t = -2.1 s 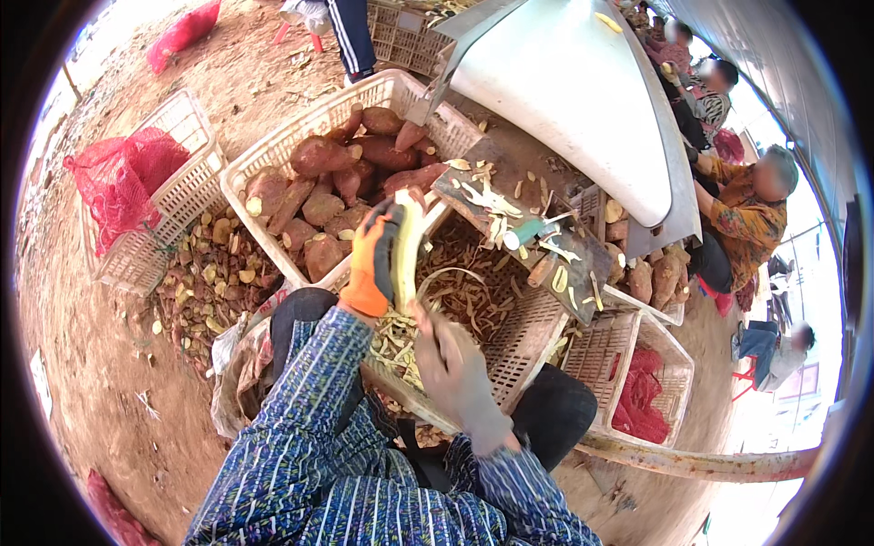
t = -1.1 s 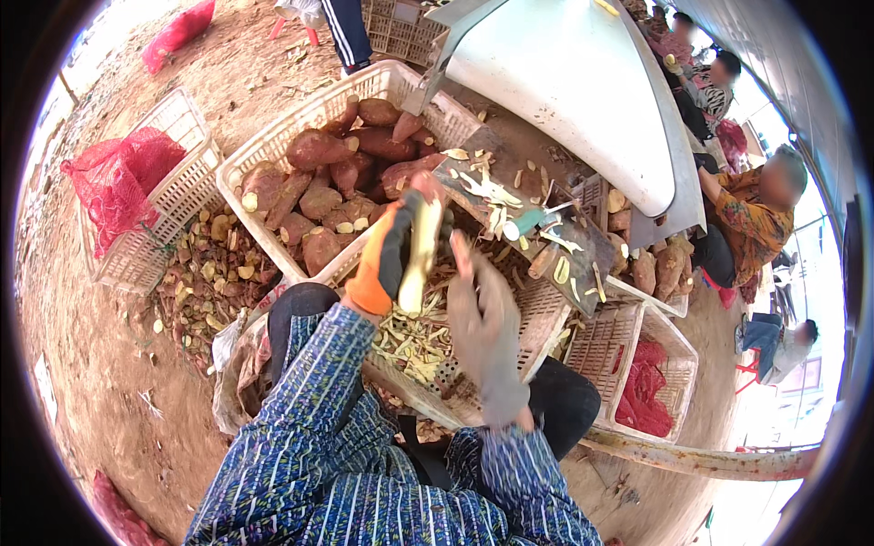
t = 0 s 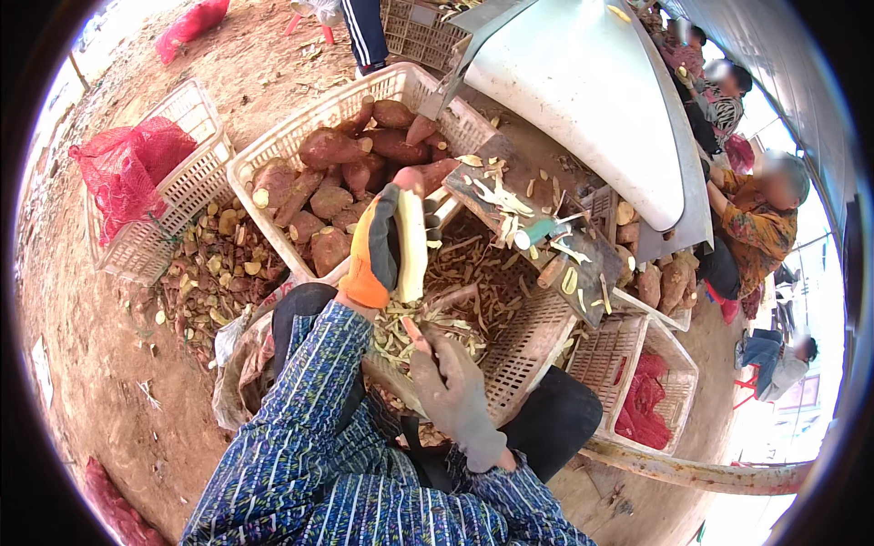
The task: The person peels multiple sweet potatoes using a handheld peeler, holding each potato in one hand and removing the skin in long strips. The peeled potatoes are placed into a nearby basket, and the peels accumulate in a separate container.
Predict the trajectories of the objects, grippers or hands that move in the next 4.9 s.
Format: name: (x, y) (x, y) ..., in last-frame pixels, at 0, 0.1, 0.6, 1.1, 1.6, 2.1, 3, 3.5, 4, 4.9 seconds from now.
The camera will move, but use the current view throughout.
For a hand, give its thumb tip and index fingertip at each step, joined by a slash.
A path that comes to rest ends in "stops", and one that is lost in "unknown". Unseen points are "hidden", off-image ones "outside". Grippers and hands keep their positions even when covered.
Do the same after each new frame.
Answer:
slender sweet potato: (411, 235) (416, 244) (424, 252) (420, 248) (415, 238) (493, 319) (428, 232) (449, 238) (421, 225) (428, 222)
pink handheld peeler: (415, 334) (447, 279) (439, 247) (408, 289) (440, 341) (553, 268) (439, 311) (443, 277) (436, 343) (422, 320)
left hand: (389, 193)/(420, 196) (396, 197)/(427, 202) (390, 206)/(422, 205) (396, 205)/(417, 205) (376, 192)/(398, 193) (482, 307)/(489, 313) (425, 214)/(446, 216) (431, 230)/(445, 228) (413, 209)/(429, 209) (412, 208)/(439, 205)
right hand: (424, 334)/(435, 304) (442, 310)/(452, 283) (438, 283)/(453, 253) (427, 312)/(443, 286) (434, 345)/(440, 323) (545, 270)/(536, 252) (440, 334)/(465, 298) (445, 305)/(473, 273) (427, 343)/(450, 308) (425, 338)/(452, 299)

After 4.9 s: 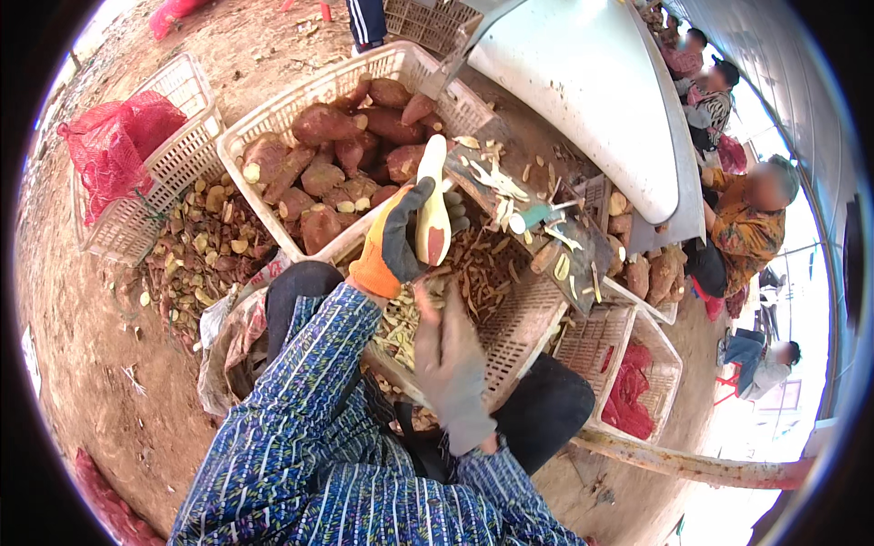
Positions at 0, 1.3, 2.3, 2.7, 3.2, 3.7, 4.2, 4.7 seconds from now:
pink handheld peeler: (423, 300) (437, 270) (565, 199) (524, 221) (469, 237) (457, 126) (515, 172) (501, 171)
plump sweet potato with cut tip: (265, 158) (265, 158) (258, 152) (359, 183) (374, 161) stops
large long sweet potato: (288, 172) (288, 172) (288, 172) (288, 172) (292, 169) (377, 149) (440, 183) (425, 199)
left hand: (417, 186)/(443, 186) (409, 188)/(451, 180) (253, 189)/(256, 150) (291, 158)/(283, 138) (288, 181)/(276, 155) (360, 141)/(377, 131) (413, 176)/(427, 166) (419, 238)/(410, 180)
right hand: (425, 319)/(455, 280) (435, 295)/(455, 259) (574, 182)/(558, 171) (532, 207)/(520, 199) (469, 228)/(464, 225) (451, 155)/(463, 143) (496, 208)/(502, 190) (492, 204)/(506, 187)

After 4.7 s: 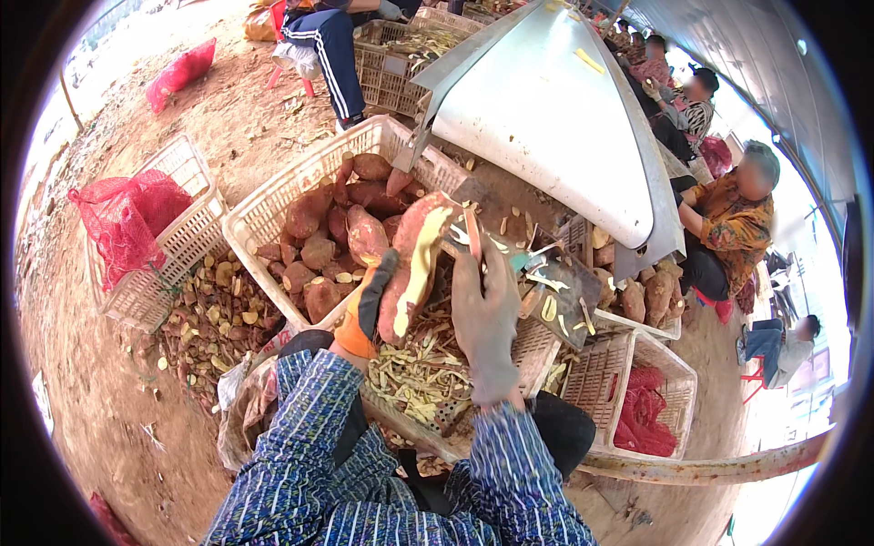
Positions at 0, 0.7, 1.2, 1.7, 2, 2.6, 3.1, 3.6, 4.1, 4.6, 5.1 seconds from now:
pink handheld peeler: (472, 235) (424, 314) (402, 382) (410, 371) (434, 307) (453, 317) (484, 271) (488, 241) (448, 254) (435, 303) (445, 275)
large long sweet potato: (414, 266) (419, 265) (411, 257) (411, 260) (420, 270) (414, 257) (421, 271) (434, 276) (420, 276) stops
left hand: (411, 301)/(398, 251) (400, 279)/(405, 254) (377, 255)/(396, 248) (387, 246)/(413, 242) (402, 272)/(410, 259) (392, 243)/(425, 238) (396, 255)/(426, 256) (416, 265)/(432, 256) (396, 258)/(417, 262) (408, 264)/(415, 247) (404, 256)/(418, 255)
right hand: (466, 266)/(481, 248) (424, 329)/(426, 304) (407, 397)/(418, 367) (420, 374)/(419, 350) (436, 315)/(443, 295) (456, 335)/(460, 306) (474, 296)/(482, 264) (477, 274)/(484, 260) (447, 273)/(453, 258) (435, 321)/(444, 301) (446, 293)/(448, 275)

